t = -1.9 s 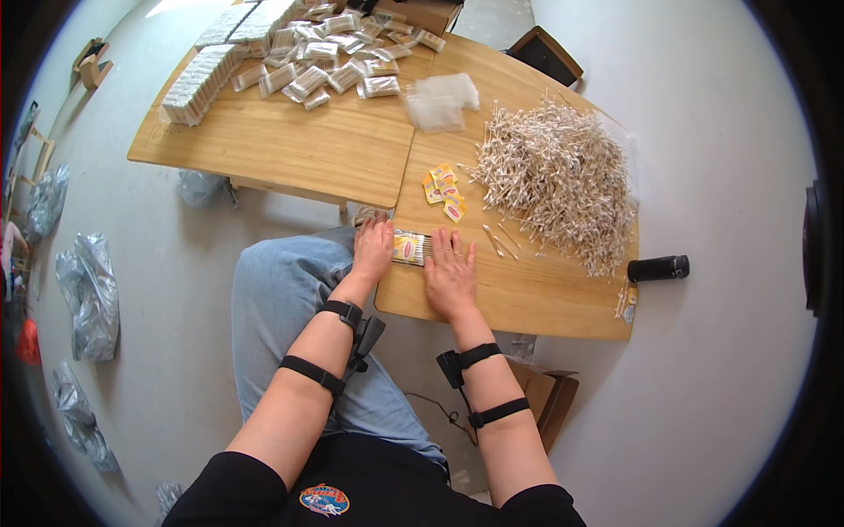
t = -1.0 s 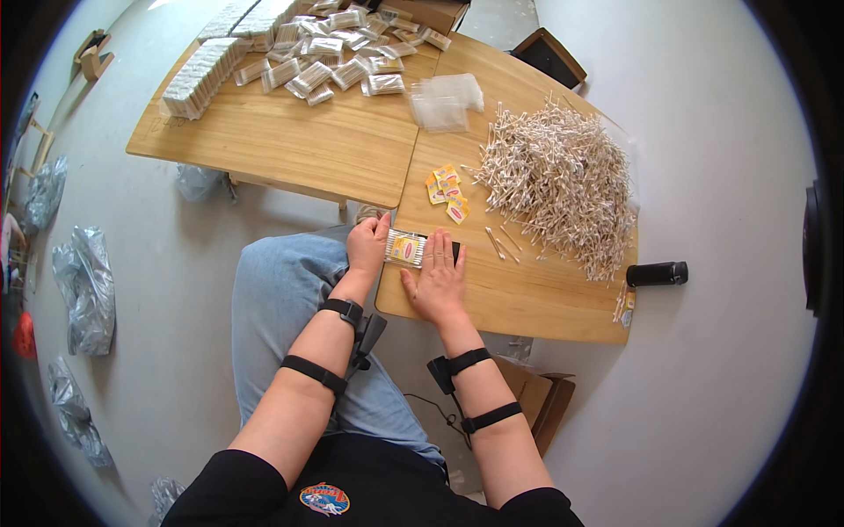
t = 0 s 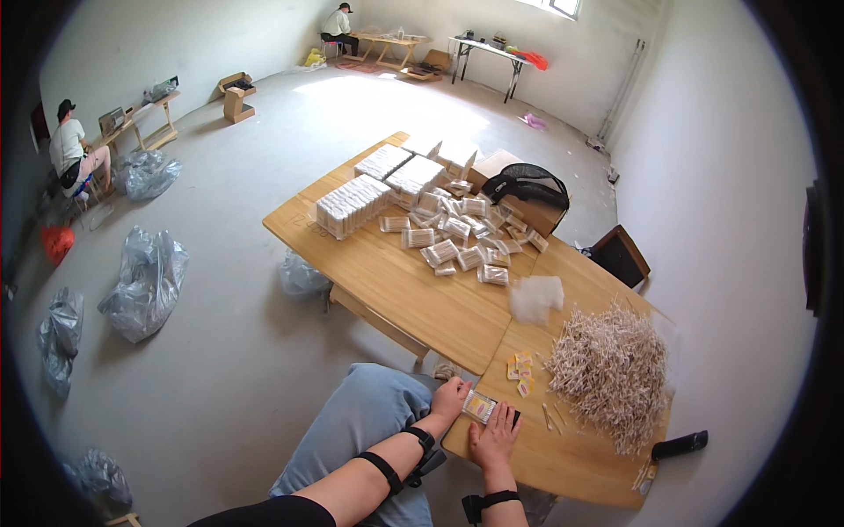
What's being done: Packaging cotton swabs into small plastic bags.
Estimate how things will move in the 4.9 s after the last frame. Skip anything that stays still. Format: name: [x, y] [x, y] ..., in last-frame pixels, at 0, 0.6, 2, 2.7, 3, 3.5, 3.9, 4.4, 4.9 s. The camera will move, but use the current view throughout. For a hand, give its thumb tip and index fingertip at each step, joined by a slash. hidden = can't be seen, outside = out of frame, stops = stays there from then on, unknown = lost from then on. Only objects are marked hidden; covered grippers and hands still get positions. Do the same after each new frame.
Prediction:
small bunch of cotton swabs: [550, 418] [550, 418] hidden hidden hidden [529, 434] [525, 429] [521, 429] [522, 442]
left hand: [472, 380]/[463, 385] [467, 380]/[460, 378] [516, 443]/[524, 424] [521, 441]/[528, 424] [521, 437]/[528, 422] [511, 440]/[522, 421] [506, 437]/[518, 416] [502, 433]/[516, 414] [508, 437]/[513, 428]
right hand: [472, 425]/[502, 404] [473, 422]/[499, 402] [535, 437]/[548, 422] [540, 430]/[553, 416] [531, 430]/[538, 418] [544, 441]/[556, 428] [527, 439]/[533, 435] [518, 432]/[525, 431] [543, 432]/[550, 429]

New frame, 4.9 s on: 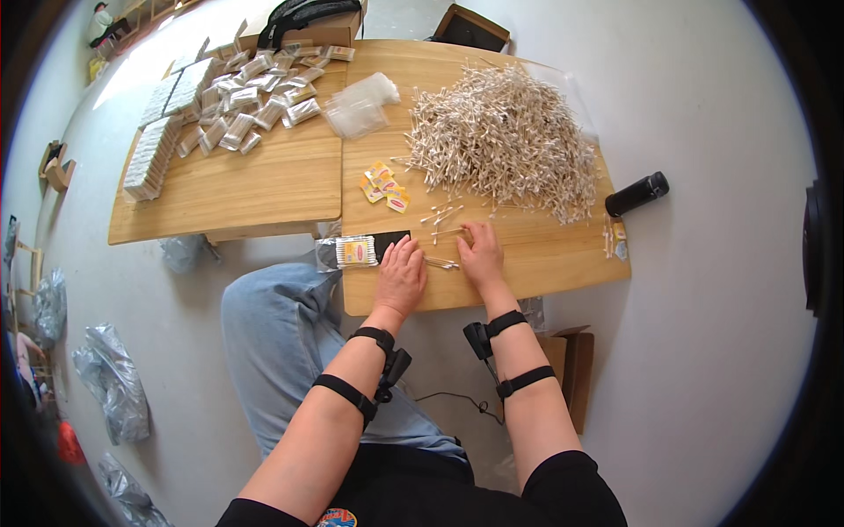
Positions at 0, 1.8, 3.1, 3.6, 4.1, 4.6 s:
right hand: [460, 237]/[465, 230] [479, 227]/[484, 227] [470, 228]/[476, 230] [485, 234]/[493, 236] [480, 232]/[486, 236] [440, 246]/[445, 239]

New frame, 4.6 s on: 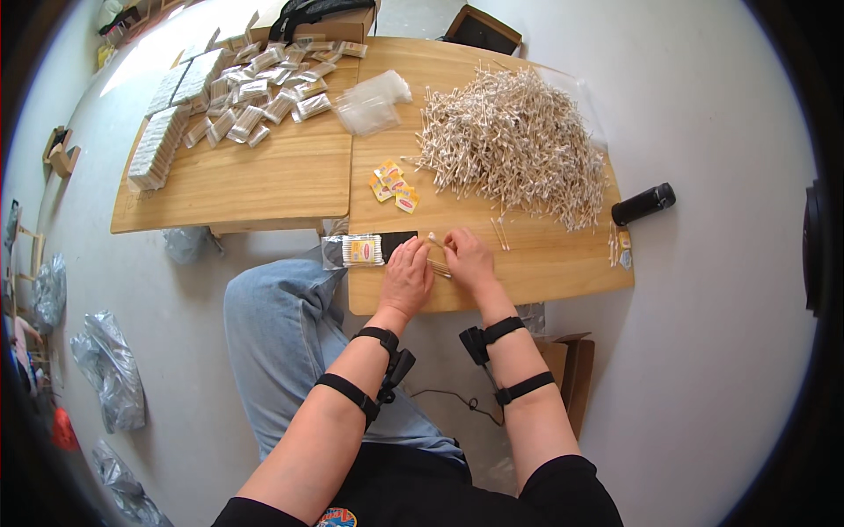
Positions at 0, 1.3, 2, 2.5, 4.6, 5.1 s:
right hand: [447, 247]/[452, 241] [453, 250]/[450, 247] [434, 276]/[445, 244] [449, 270]/[448, 249] stops

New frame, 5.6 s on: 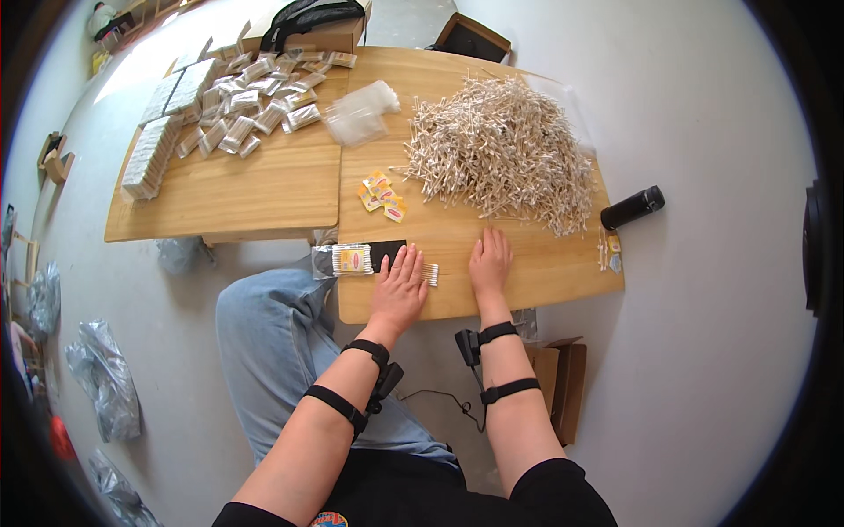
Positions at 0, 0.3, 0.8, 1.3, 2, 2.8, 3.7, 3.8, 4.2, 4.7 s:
right hand: [479, 242]/[485, 226] [461, 264]/[456, 257] [456, 262]/[459, 258] [434, 257]/[436, 258] [442, 252]/[443, 249] [420, 239]/[428, 237] [425, 239]/[433, 238] [427, 236]/[434, 237] [438, 253]/[446, 253] [427, 250]/[437, 252]

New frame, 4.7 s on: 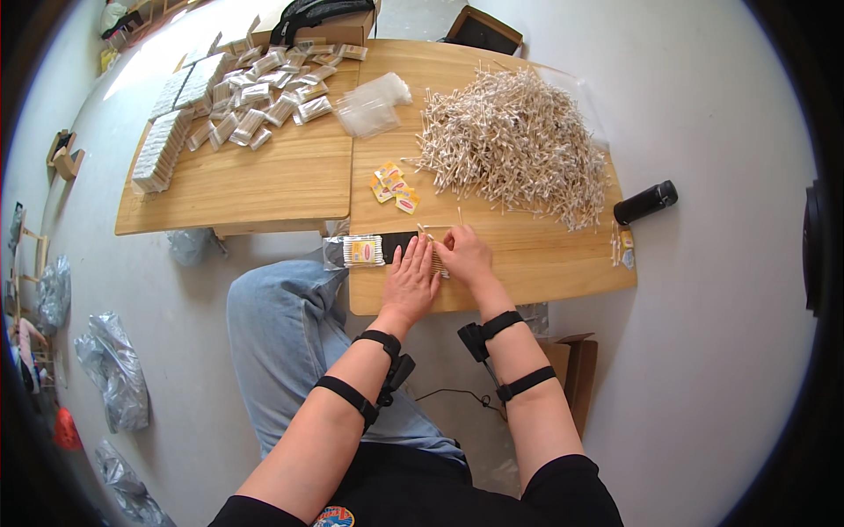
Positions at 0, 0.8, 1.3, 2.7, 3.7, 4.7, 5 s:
right hand: [440, 243]/[449, 245] [443, 248]/[446, 246] [442, 247]/[445, 247] [438, 270]/[444, 239] [460, 269]/[451, 267] [460, 268]/[452, 259] [460, 268]/[452, 257]

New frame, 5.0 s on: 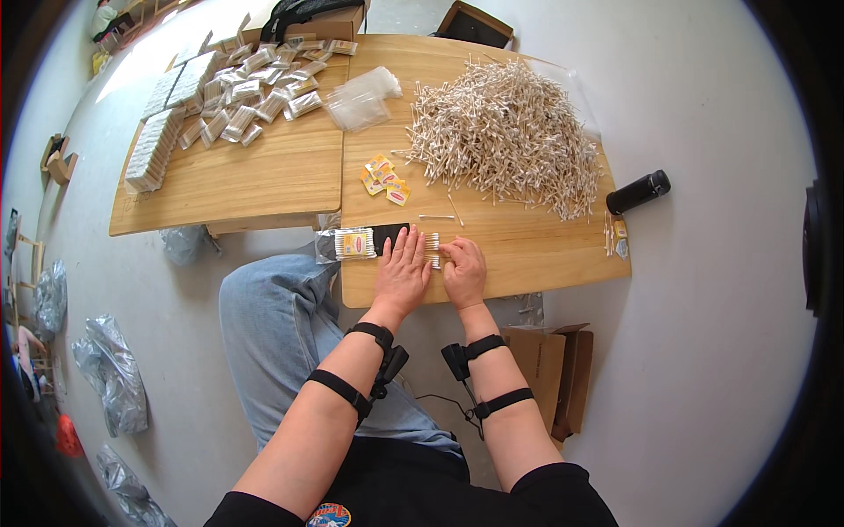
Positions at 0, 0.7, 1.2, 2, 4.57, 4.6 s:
small bunch of cotton swabs: [429, 249] [429, 251] [426, 249] [402, 243] hidden hidden
single wooden cotton swab: [437, 216] [437, 216] [437, 216] [437, 216] [407, 209] [406, 210]
right hand: [452, 259]/[444, 249] [444, 256]/[443, 235] [430, 266]/[434, 236] [417, 255]/[419, 224] [415, 238]/[414, 213] [414, 241]/[411, 217]

